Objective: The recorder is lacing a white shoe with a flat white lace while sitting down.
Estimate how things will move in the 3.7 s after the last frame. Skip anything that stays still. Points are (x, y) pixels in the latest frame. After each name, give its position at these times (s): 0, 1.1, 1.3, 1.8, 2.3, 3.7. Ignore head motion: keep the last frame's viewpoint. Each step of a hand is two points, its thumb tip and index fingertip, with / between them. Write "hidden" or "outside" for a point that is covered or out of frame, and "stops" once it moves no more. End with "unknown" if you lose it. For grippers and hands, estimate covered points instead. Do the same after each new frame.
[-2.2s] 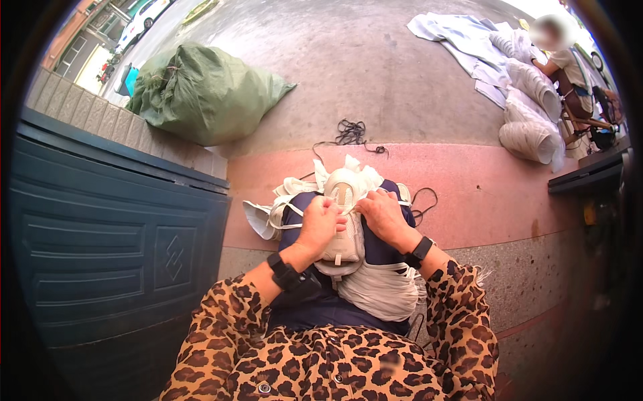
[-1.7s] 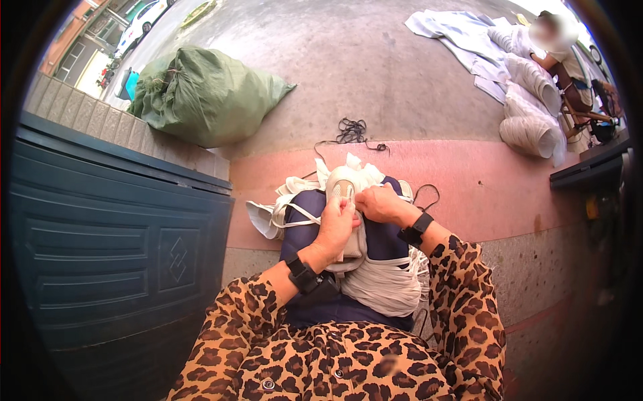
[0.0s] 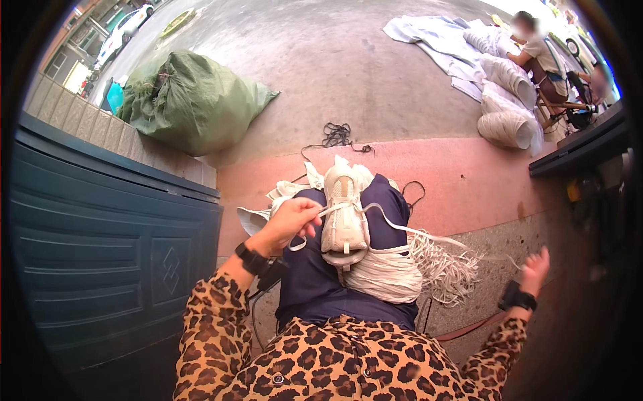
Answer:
flat white shoelace: (370, 207) (345, 205) (343, 199) (348, 196) (343, 202) (340, 198)
left hand: (323, 206)/(327, 210) (335, 207)/(334, 206) (332, 202)/(331, 201) (340, 202)/(337, 202) (341, 215)/(334, 209) (380, 207)/(383, 210)
right hand: (547, 254)/(545, 261) (350, 207)/(351, 196) (350, 200)/(353, 196) (352, 198)/(357, 196) (347, 210)/(354, 211) (397, 201)/(387, 200)

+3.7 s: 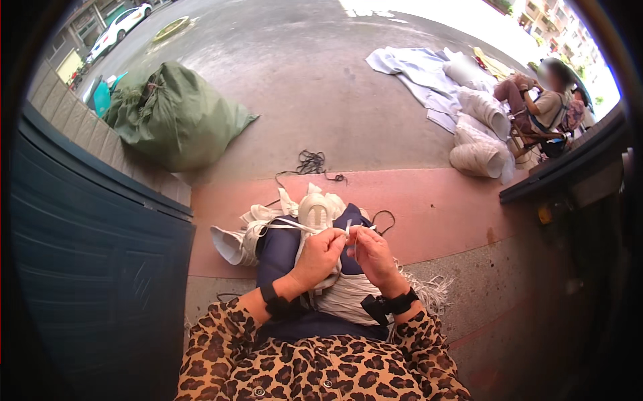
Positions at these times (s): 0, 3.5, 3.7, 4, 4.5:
flat white shoelace: (306, 230) (334, 244) (331, 240) (316, 241) (316, 233)
left hand: (344, 238)/(347, 241) (135, 120)/(132, 134) (59, 199)/(58, 210) (202, 196)/(203, 200) (288, 225)/(290, 228)
right hand: (360, 231)/(350, 231) (618, 208)/(618, 212) (577, 210)/(577, 212) (396, 234)/(392, 235) (338, 238)/(337, 234)

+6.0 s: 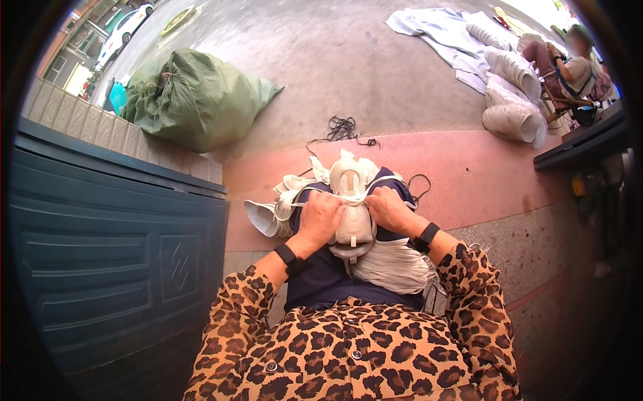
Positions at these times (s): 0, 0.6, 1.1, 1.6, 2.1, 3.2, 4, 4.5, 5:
flat white shoelace: (352, 200) (354, 190) (373, 198) (378, 204) (361, 203) (362, 204) (331, 198) (342, 199) (354, 200)
left hand: (344, 209)/(341, 204) (349, 187)/(344, 188) (364, 186)/(361, 179) (333, 194)/(331, 191) (352, 202)/(350, 198) (325, 194)/(321, 192) (311, 198)/(311, 195) (340, 192)/(338, 188) (171, 130)/(169, 145)
right hand: (371, 207)/(372, 207) (365, 209)/(364, 206) (495, 153)/(489, 144) (603, 196)/(603, 203) (371, 210)/(374, 210) (383, 223)/(390, 225) (347, 212)/(350, 211) unknown

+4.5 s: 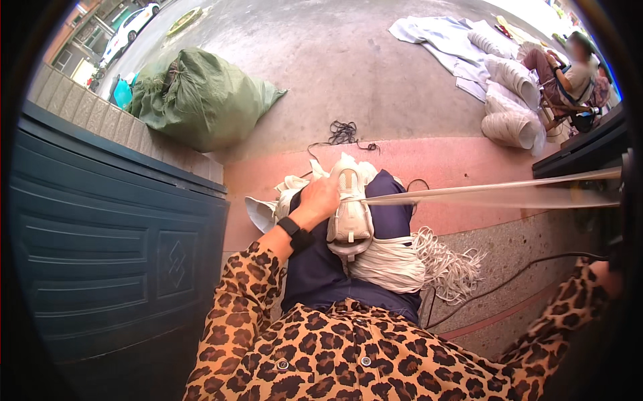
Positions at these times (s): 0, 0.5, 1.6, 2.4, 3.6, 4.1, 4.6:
flat white shoelace: (342, 200) (353, 201) (348, 201) (348, 199) (364, 198) (368, 186) (383, 206)
left hand: (340, 192)/(337, 189) (178, 127)/(176, 140) (328, 210)/(329, 211) (328, 206)/(326, 208) (353, 211)/(350, 204) (364, 180)/(361, 180) (351, 200)/(351, 192)

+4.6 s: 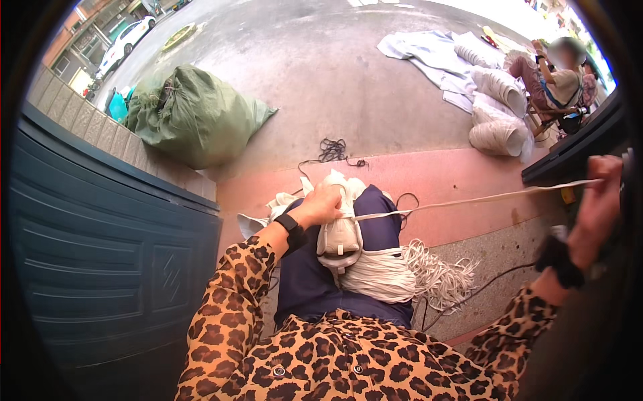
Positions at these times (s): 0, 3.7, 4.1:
flat white shoelace: (366, 217) (354, 216) (352, 214)
right hand: (611, 160)/(608, 172) (542, 101)/(534, 111) unknown

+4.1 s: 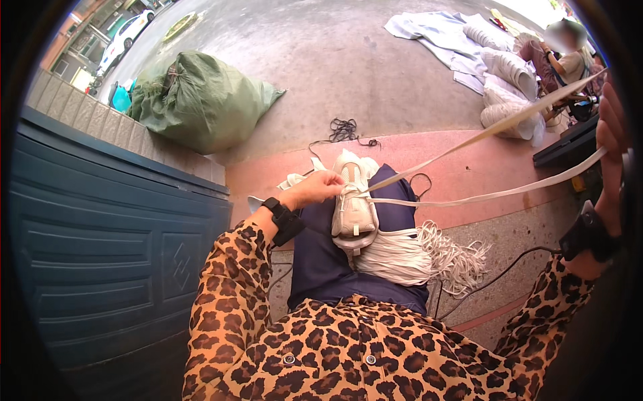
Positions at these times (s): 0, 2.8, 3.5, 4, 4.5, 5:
flat white shoelace: (370, 193) (367, 191) (351, 201) (350, 199) (357, 198) (356, 189)
left hand: (342, 189)/(342, 189) (287, 132)/(292, 141) (310, 194)/(312, 202) (327, 210)/(326, 212) (328, 205)/(328, 204) (322, 206)/(322, 205)

